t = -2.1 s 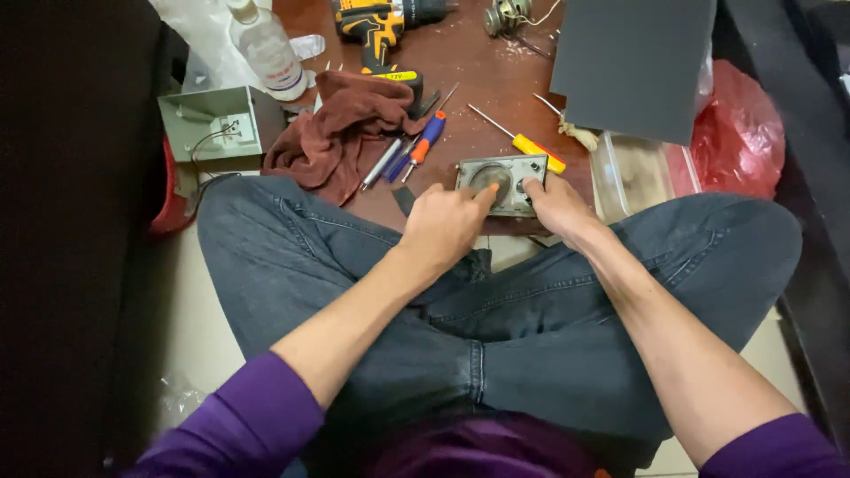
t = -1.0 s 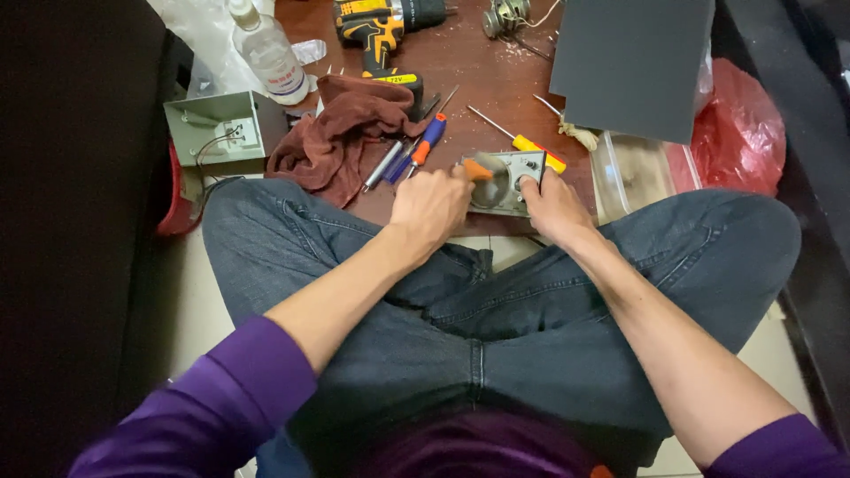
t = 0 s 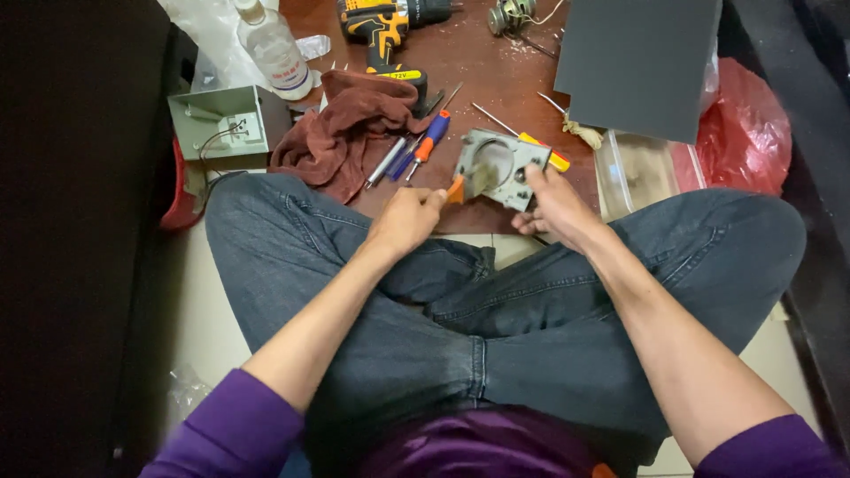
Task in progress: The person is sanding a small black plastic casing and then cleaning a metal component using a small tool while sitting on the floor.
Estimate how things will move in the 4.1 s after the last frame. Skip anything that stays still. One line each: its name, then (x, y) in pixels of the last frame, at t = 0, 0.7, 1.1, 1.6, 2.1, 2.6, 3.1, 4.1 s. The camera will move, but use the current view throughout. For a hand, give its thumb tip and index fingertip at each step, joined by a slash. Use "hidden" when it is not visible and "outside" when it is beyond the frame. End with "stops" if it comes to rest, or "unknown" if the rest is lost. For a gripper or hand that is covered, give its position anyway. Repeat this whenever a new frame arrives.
grey and black plastic speaker front panel: (502, 169) (496, 170) (503, 159) (495, 188) (489, 195) (492, 189) (524, 197) (512, 199)
orange-handled paintbrush: (457, 191) (470, 176) (385, 138) (364, 117) (359, 110) (340, 144) stops
silver knife: (401, 139) (401, 139) (401, 139) (401, 139) (401, 139) (401, 139) (447, 127) (406, 118)
left hand: (440, 195)/(444, 208) (458, 205)/(462, 182) (379, 170)/(374, 144) (336, 139)/(331, 121) (333, 140)/(328, 131) (399, 156)/(398, 131) (438, 152)/(421, 138) (414, 111)/(411, 132)
right hand: (531, 166)/(536, 168) (530, 181)/(514, 185) (540, 171)/(520, 175) (523, 193)/(531, 183) (509, 207)/(530, 185) (518, 178)/(530, 174) (538, 170)/(545, 172) (557, 157)/(515, 160)

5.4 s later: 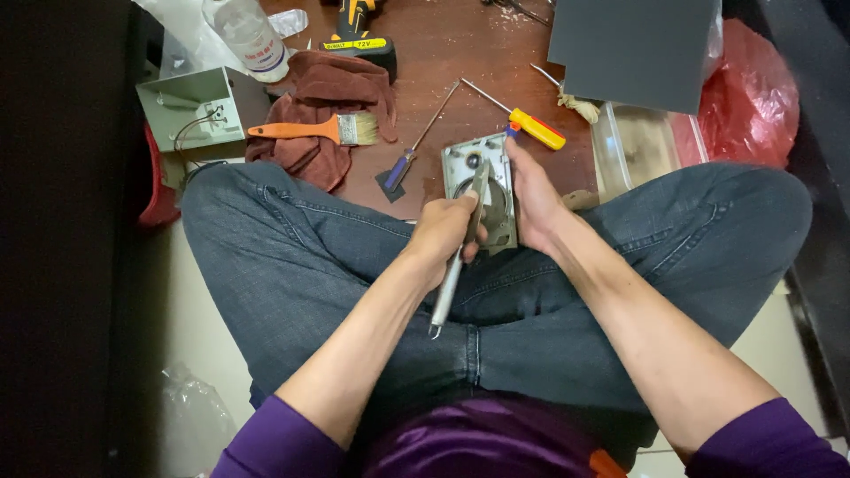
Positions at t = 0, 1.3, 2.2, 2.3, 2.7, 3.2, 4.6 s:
grey and black plastic speaker front panel: (479, 190) (491, 157) (459, 160) (457, 160) (464, 154) (456, 138) (444, 138)
silver knife: (462, 248) (421, 226) (361, 146) (366, 149) (356, 152) stops
blue and orange screwdriver: (513, 131) (513, 131) (513, 131) (513, 131) (513, 131) (513, 131) (462, 185)
left hand: (467, 197)/(481, 218) (429, 181)/(440, 192) (358, 127)/(343, 111) (366, 131)/(355, 127) (356, 150)/(346, 140) (403, 170)/(403, 154) (455, 203)/(454, 192)
right hand: (510, 140)/(474, 158) (541, 132)/(524, 139) (484, 188)/(522, 141) (474, 200)/(503, 116) (488, 202)/(505, 126) (462, 185)/(492, 123) (484, 151)/(480, 150)

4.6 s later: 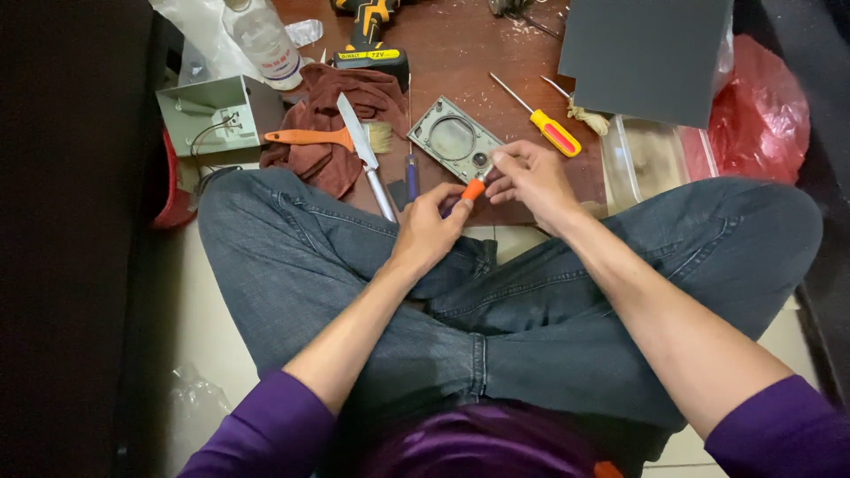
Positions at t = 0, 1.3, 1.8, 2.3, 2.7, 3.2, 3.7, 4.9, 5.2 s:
grey and black plastic speaker front panel: (458, 141) (449, 150) (455, 147) (459, 147) (457, 150) (457, 152) (457, 153) (454, 161) (453, 160)
blue and orange screwdriver: (475, 187) (450, 197) (457, 192) (460, 189) (462, 190) (464, 194) (463, 192) hidden hidden
left hand: (468, 205)/(468, 194) (451, 205)/(449, 186) (452, 203)/(451, 185) (456, 198)/(457, 187) (459, 200)/(458, 186) (464, 202)/(461, 188) (464, 201)/(460, 186) (455, 210)/(460, 190) (457, 218)/(463, 198)
right hand: (498, 154)/(494, 153) (457, 197)/(490, 141) (465, 194)/(496, 139) (467, 195)/(498, 140) (467, 195)/(494, 139) (469, 199)/(493, 139) (476, 200)/(495, 141) (468, 209)/(497, 147) (469, 208)/(495, 148)

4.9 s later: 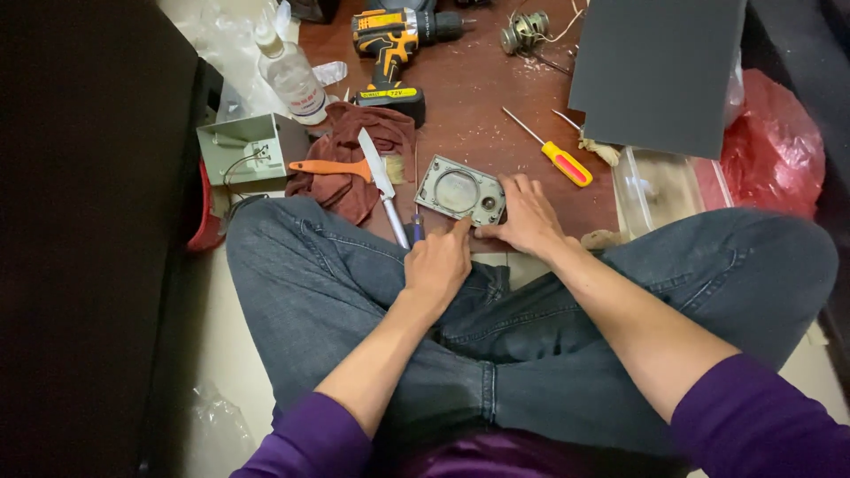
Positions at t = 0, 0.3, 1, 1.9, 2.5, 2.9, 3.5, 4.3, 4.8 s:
left hand: (461, 240)/(467, 220) (464, 248)/(470, 228) (463, 250)/(467, 230) (468, 249)/(469, 231) (479, 241)/(484, 230) (472, 257)/(477, 240) (470, 240)/(476, 225) (469, 233)/(475, 225) (468, 241)/(478, 226)

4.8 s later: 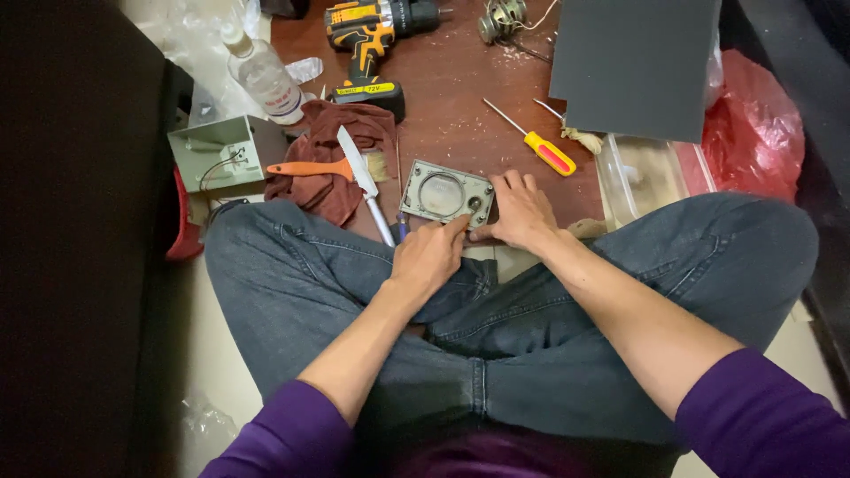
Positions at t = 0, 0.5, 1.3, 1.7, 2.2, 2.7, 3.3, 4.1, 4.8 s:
grey and black plastic speaker front panel: (448, 195) (452, 197) (449, 196) (448, 196) (502, 127) (492, 133) (485, 129) (452, 174) (448, 176)
blue and orange screwdriver: hidden hidden hidden (453, 219) (419, 198) (432, 204) (434, 208) (404, 208) (411, 211)
left hand: (458, 236)/(468, 220) (458, 236)/(474, 225) (455, 237)/(466, 221) (450, 227)/(457, 205) (425, 212)/(415, 184) (435, 217)/(428, 197) (436, 221)/(430, 200) (410, 210)/(405, 195) (418, 216)/(413, 199)
right hand: (473, 239)/(493, 180) (474, 240)/(497, 181) (473, 239)/(494, 181) (470, 237)/(486, 171) (528, 134)/(493, 163) (548, 145)/(486, 158) (532, 145)/(485, 166) (477, 223)/(483, 176) (469, 213)/(479, 188)

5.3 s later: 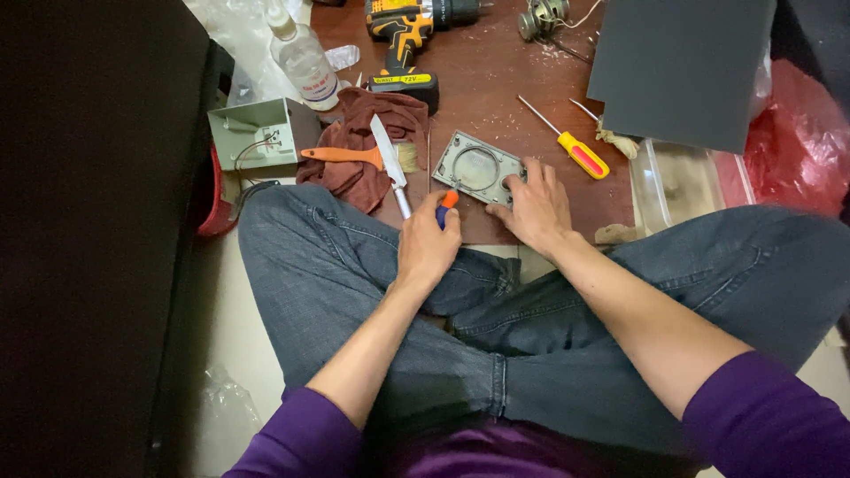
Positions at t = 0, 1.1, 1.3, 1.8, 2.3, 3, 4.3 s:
grey and black plastic speaker front panel: (479, 170) (511, 176) (492, 176) (470, 173) (478, 174) (471, 201) (474, 204)
blue and orange screwdriver: (446, 204) (553, 144) stops
small round black piece: hidden hidden hidden hidden hidden (483, 213) (507, 187)
left hand: (451, 214)/(447, 196) (523, 219)/(486, 160) (514, 219)/(467, 164) (427, 165)/(466, 169) (448, 171)/(477, 179) (447, 146)/(458, 200) (474, 205)/(457, 203)
right hand: (493, 208)/(508, 184) (531, 150)/(491, 173) (529, 155)/(494, 175) (483, 196)/(482, 185) (501, 194)/(502, 189) (503, 184)/(508, 189) (511, 192)/(512, 186)

